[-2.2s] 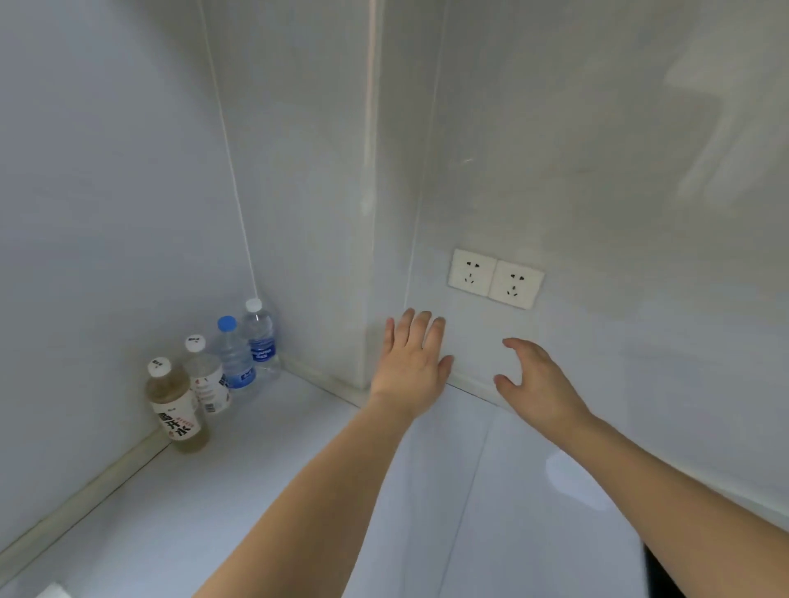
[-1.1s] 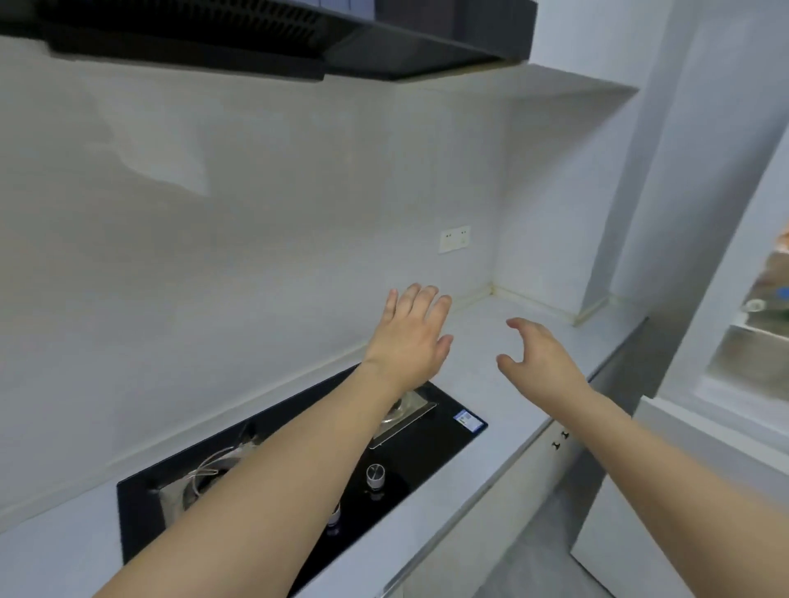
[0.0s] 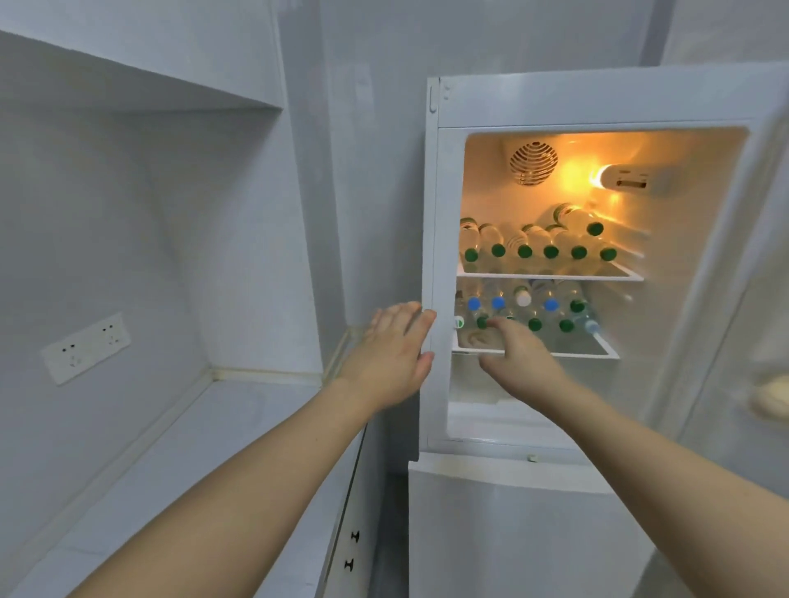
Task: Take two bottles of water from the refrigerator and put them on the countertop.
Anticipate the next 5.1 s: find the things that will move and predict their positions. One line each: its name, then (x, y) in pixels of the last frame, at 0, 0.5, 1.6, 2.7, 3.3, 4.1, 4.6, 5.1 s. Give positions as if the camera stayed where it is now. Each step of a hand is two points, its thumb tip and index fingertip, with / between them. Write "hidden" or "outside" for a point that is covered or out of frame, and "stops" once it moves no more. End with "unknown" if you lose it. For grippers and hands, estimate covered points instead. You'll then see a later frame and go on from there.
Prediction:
green-capped water bottle with green and white label: (579, 219) (579, 219) (583, 214) (554, 217) (525, 231) (410, 289) (292, 337) outside
green-capped water bottle with green and white label: (597, 247) (597, 247) (601, 245) (626, 217) (604, 235) (500, 300) (394, 317) (129, 489)
left hand: (429, 349)/(430, 309) (544, 259)/(550, 232) (593, 233)/(608, 216) (577, 175)/(571, 170) (543, 183)/(541, 186) (423, 219)/(413, 229) (298, 252)/(281, 269) outside
right hand: (483, 355)/(487, 319) (575, 265)/(582, 249) (608, 254)/(607, 248) (609, 193)/(626, 186) (608, 180)/(607, 190) (492, 220)/(493, 235) (375, 239)/(379, 259) (47, 379)/(56, 402)

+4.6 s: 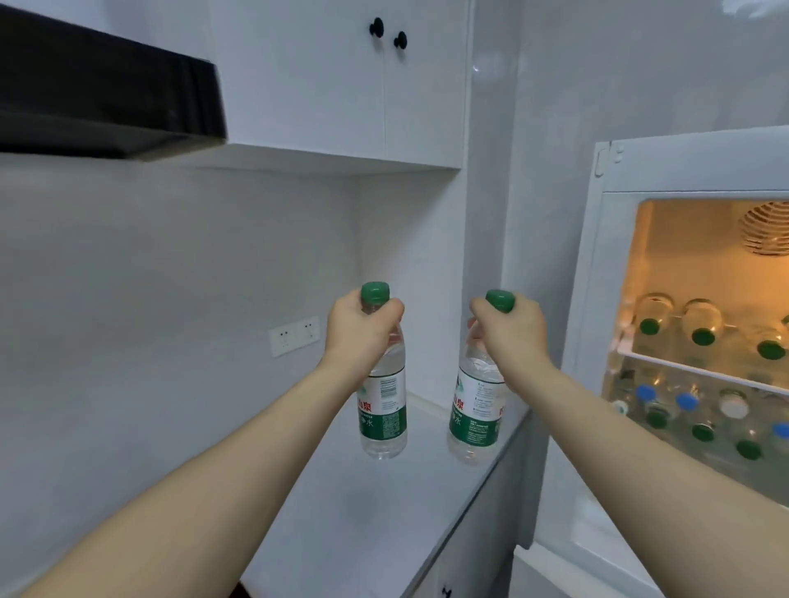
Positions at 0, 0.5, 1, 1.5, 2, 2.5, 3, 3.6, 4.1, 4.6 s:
green-capped water bottle with green and white label: (382, 377) (124, 472) outside hidden hidden hidden hidden hidden hidden hidden
green-capped water bottle with green and white label: (481, 385) (233, 460) hidden hidden hidden hidden hidden hidden hidden hidden
left hand: (398, 308)/(387, 318) (80, 397)/(80, 400) unknown
right hand: (476, 305)/(478, 324) (220, 366)/(223, 381) outside unknown

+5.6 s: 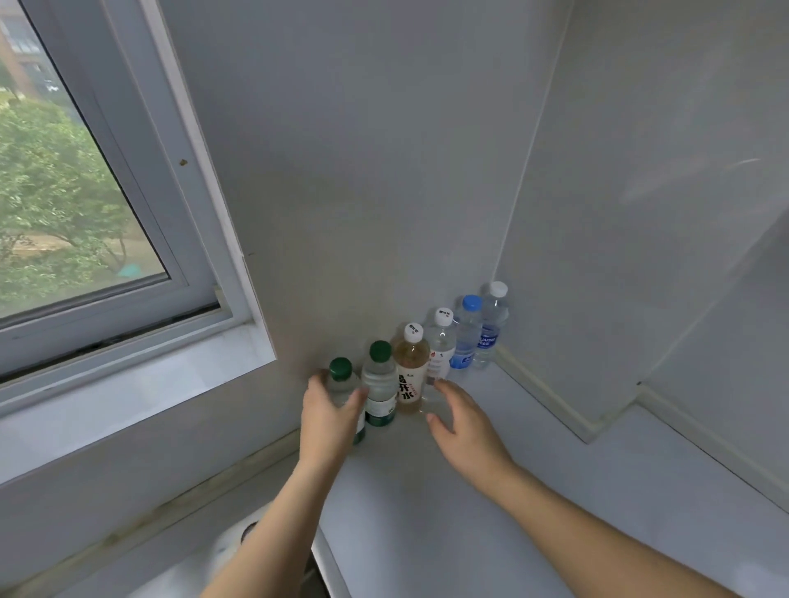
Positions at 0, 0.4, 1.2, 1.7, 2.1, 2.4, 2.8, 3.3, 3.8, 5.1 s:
left hand: (364, 384)/(333, 369) (424, 425)/(413, 386) outside unknown
right hand: (430, 409)/(436, 374) (527, 453)/(538, 409) outside unknown

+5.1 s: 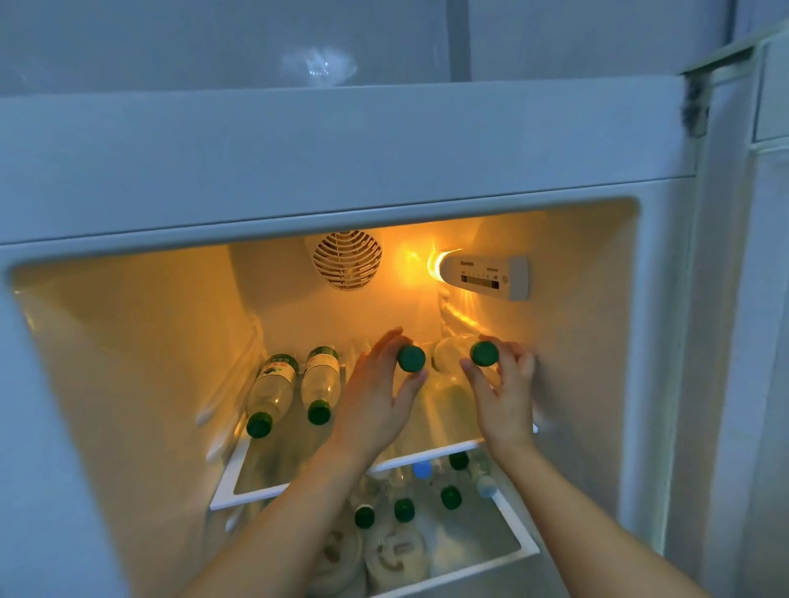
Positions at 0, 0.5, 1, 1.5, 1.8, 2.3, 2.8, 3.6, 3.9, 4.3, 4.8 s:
green-capped water bottle with green and white label: (397, 367) (341, 422) (223, 537) hidden hidden hidden hidden hidden hidden hidden hidden
green-capped water bottle with green and white label: (461, 355) (447, 403) (417, 505) outside hidden hidden hidden hidden hidden hidden hidden

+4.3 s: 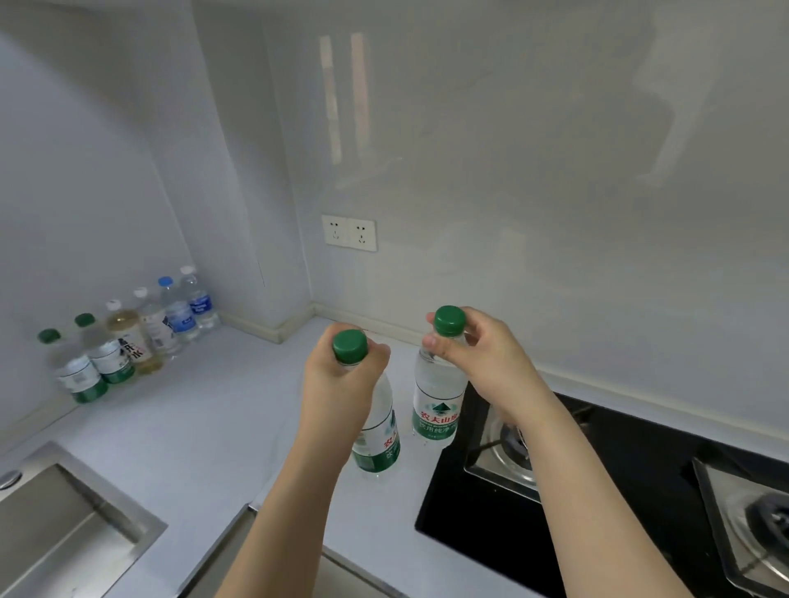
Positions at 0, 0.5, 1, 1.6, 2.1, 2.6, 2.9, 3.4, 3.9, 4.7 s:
green-capped water bottle with green and white label: (370, 409) (291, 346) (201, 309) (156, 298) (173, 296) (191, 303) (192, 303) (184, 303) (184, 303) hidden
green-capped water bottle with green and white label: (440, 379) (351, 321) (249, 294) (204, 297) (202, 294) (204, 291) (204, 290) (202, 293) (202, 293) hidden
left hand: (383, 344)/(370, 349) (297, 302)/(287, 308) (218, 284)/(209, 282) (167, 279)/(157, 277) (182, 292)/(174, 284) (206, 311)/(177, 293) (207, 312)/(177, 294) (203, 302)/(180, 279) (313, 284)/(311, 259) (649, 412)/(672, 373)
right hand: (422, 333)/(426, 317) (340, 290)/(342, 281) (234, 275)/(237, 267) (195, 284)/(198, 278) (195, 286)/(194, 278) (193, 281)/(193, 277) (192, 282)/(192, 277) (231, 298)/(238, 293) (344, 297)/(356, 287) (718, 485)/(752, 460)

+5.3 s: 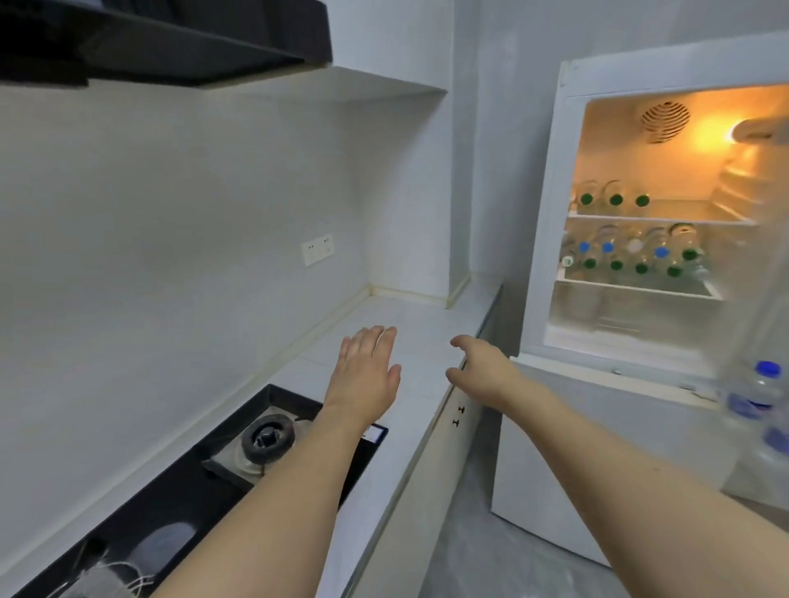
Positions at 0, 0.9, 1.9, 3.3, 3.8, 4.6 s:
green-capped water bottle with green and white label: (614, 194) (614, 194) (614, 194) (627, 175) (630, 178) (618, 158)
green-capped clear water bottle without label: (640, 195) (640, 195) (640, 195) (678, 169) (675, 172) (660, 169)
left hand: (396, 359)/(390, 322) (539, 253)/(542, 232) (615, 201)/(615, 190) (642, 129)/(624, 131) (650, 136)/(645, 141) (631, 121)/(628, 126)
right hand: (451, 366)/(453, 336) (562, 269)/(571, 255) (645, 199)/(659, 194) (684, 124)/(693, 127) (677, 134)/(678, 139) (667, 131)/(667, 136)

